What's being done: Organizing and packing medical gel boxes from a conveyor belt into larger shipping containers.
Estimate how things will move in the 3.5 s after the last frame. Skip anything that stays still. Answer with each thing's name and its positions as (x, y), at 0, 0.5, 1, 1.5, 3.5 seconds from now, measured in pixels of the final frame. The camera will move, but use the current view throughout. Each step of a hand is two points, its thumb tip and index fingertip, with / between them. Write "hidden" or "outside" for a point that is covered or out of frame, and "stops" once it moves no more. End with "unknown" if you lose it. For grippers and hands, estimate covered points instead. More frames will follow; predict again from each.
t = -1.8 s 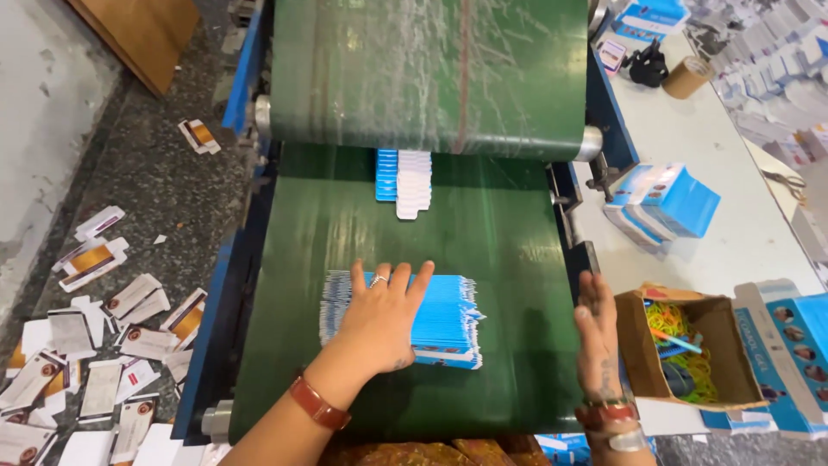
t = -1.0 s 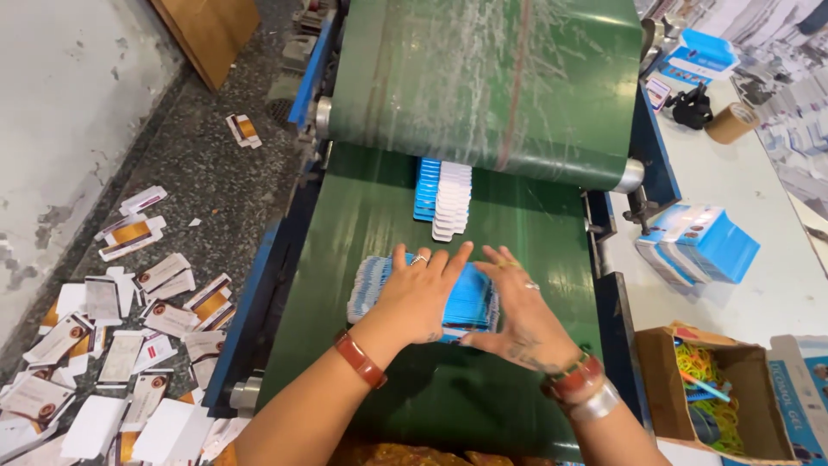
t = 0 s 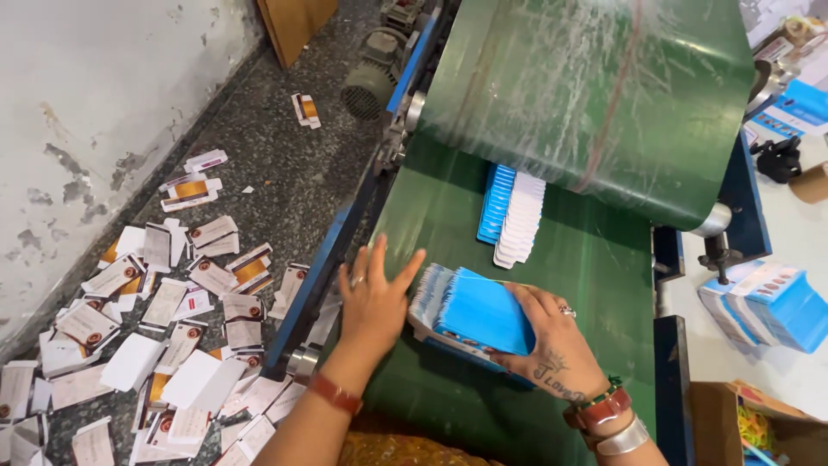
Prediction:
stack of blue gel cartons: (472, 317) (474, 317) (466, 328) (487, 345) outside
left hand: (401, 294)/(418, 253) (421, 301)/(438, 242) (394, 330)/(411, 299) (473, 379)/(496, 303) outside
right hand: (495, 360)/(506, 281) (494, 369)/(507, 285) (492, 374)/(504, 291) (524, 413)/(555, 317) outside

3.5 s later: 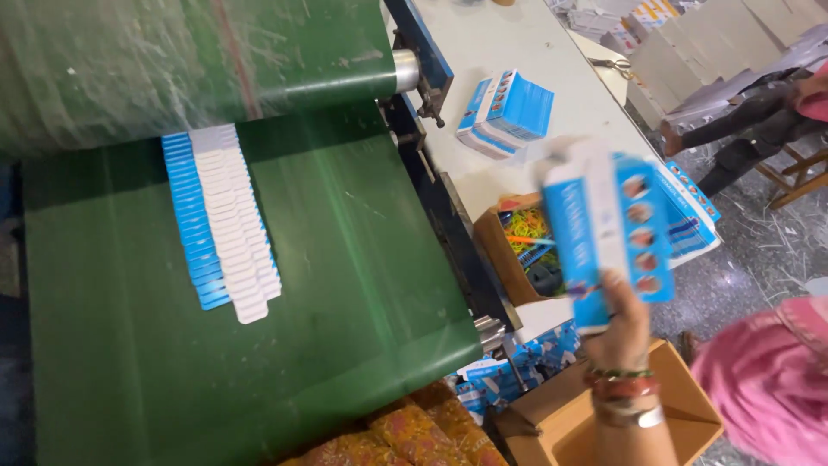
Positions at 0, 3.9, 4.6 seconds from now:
stack of blue gel cartons: (605, 233) (531, 187) (531, 187)
green rubber band: hidden (509, 283) outside
right hand: (611, 277)/(605, 255) (507, 284)/(505, 281) outside

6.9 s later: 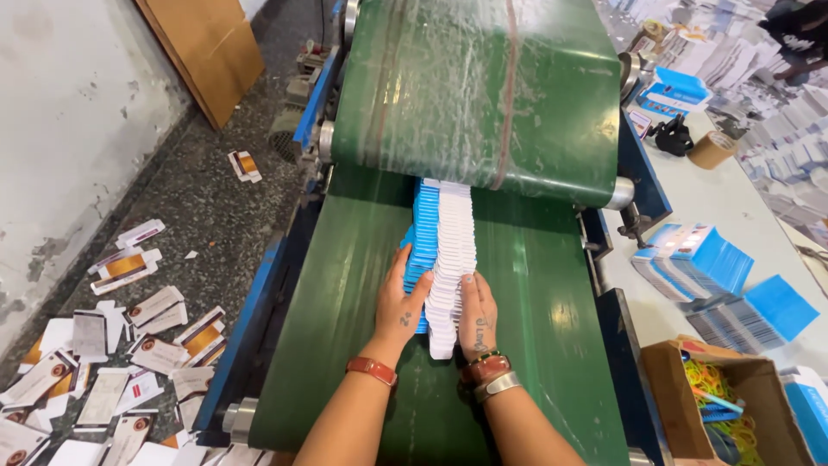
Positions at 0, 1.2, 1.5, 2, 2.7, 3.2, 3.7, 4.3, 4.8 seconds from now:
stack of blue gel cartons: (440, 265) (432, 274) (442, 265) (441, 261) (438, 341) (475, 419) (492, 355) (409, 326) (411, 315)
left hand: (429, 275)/(407, 245) (418, 281)/(393, 257) (422, 229)/(410, 231) (427, 188)/(414, 201) (425, 317)/(432, 309) (446, 440)/(374, 336) (445, 378)/(448, 284) (420, 363)/(441, 271) (412, 344)/(440, 265)
right hand: (470, 277)/(456, 268) (479, 278)/(447, 276) (478, 229)/(439, 235) (453, 193)/(441, 201) (472, 370)/(470, 353) outside/(462, 393) (494, 386)/(495, 342) (480, 303)/(482, 261) (446, 352)/(456, 285)

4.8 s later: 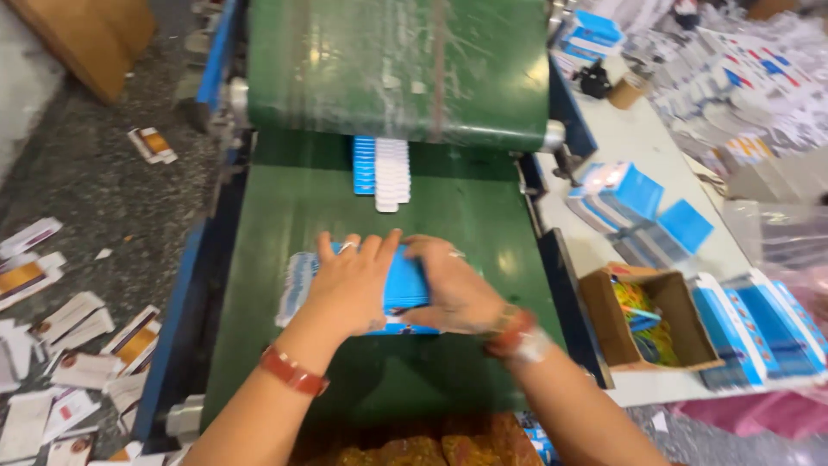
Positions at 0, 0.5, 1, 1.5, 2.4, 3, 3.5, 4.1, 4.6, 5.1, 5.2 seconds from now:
stack of blue gel cartons: (369, 287) (360, 296) (361, 301) (360, 316) (373, 327) (372, 325) (384, 306) (362, 327) (388, 359) (407, 386) (404, 382)
left hand: (373, 316)/(394, 232) (357, 298)/(373, 274) (288, 289)/(300, 236) (327, 285)/(332, 252) (397, 364)/(396, 283) (391, 347)/(361, 249) (339, 365)/(311, 278) (318, 371)/(288, 290) (317, 365)/(275, 314) (395, 397)/(349, 337) (408, 398)/(369, 339)
right hand: (409, 320)/(413, 251) (392, 331)/(385, 256) (393, 343)/(381, 262) (401, 357)/(389, 271) (454, 306)/(469, 233) (479, 264)/(479, 247) (420, 356)/(427, 275) (403, 364)/(390, 255) (412, 357)/(387, 307) (433, 389)/(404, 330) (433, 387)/(410, 326)

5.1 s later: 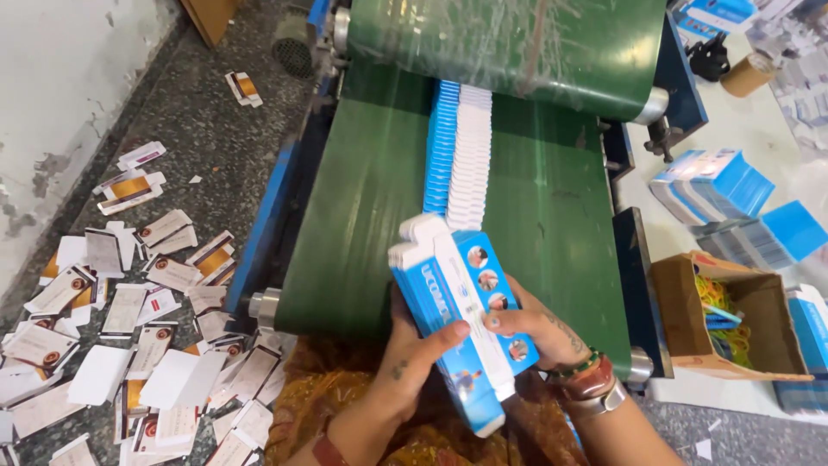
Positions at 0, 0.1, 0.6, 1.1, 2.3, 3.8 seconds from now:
stack of blue gel cartons: (463, 317) (466, 313) (488, 332) (503, 334) outside outside
left hand: (454, 319)/(412, 266) (466, 323)/(431, 270) (466, 344)/(438, 284) (477, 345)/(454, 285) (429, 326)/(432, 308) (414, 350)/(418, 338)
right hand: (492, 320)/(464, 271) (492, 318)/(471, 268) (522, 354)/(496, 297) (513, 377)/(499, 313) outside (796, 347)/outside

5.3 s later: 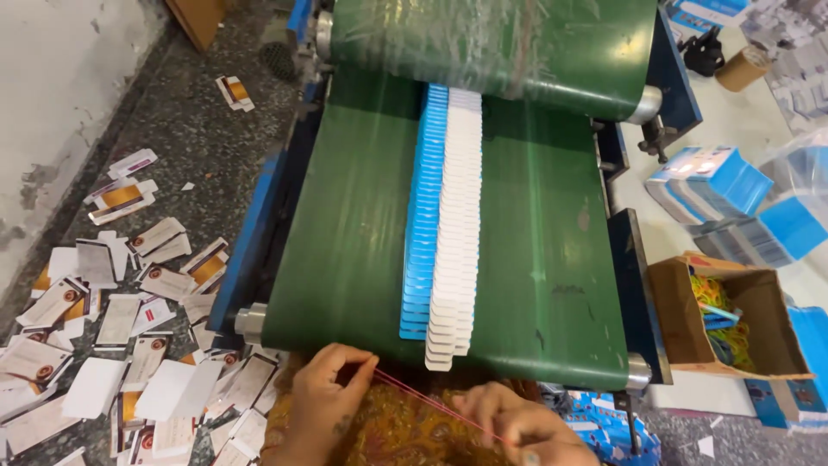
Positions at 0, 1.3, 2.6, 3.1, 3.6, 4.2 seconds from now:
stack of blue gel cartons: (442, 220) (446, 192) (446, 214) (458, 184) (450, 195) (452, 249)
left hand: (380, 366)/(375, 362) (432, 202)/(407, 172) (424, 206)/(392, 189) (440, 101)/(426, 126) (444, 114)/(425, 128) (442, 223)/(443, 216)
right hand: (527, 457)/(516, 460) (470, 203)/(464, 194) (487, 217)/(465, 209) (492, 116)/(466, 121) (471, 120)/(457, 128) (478, 271)/(485, 246)

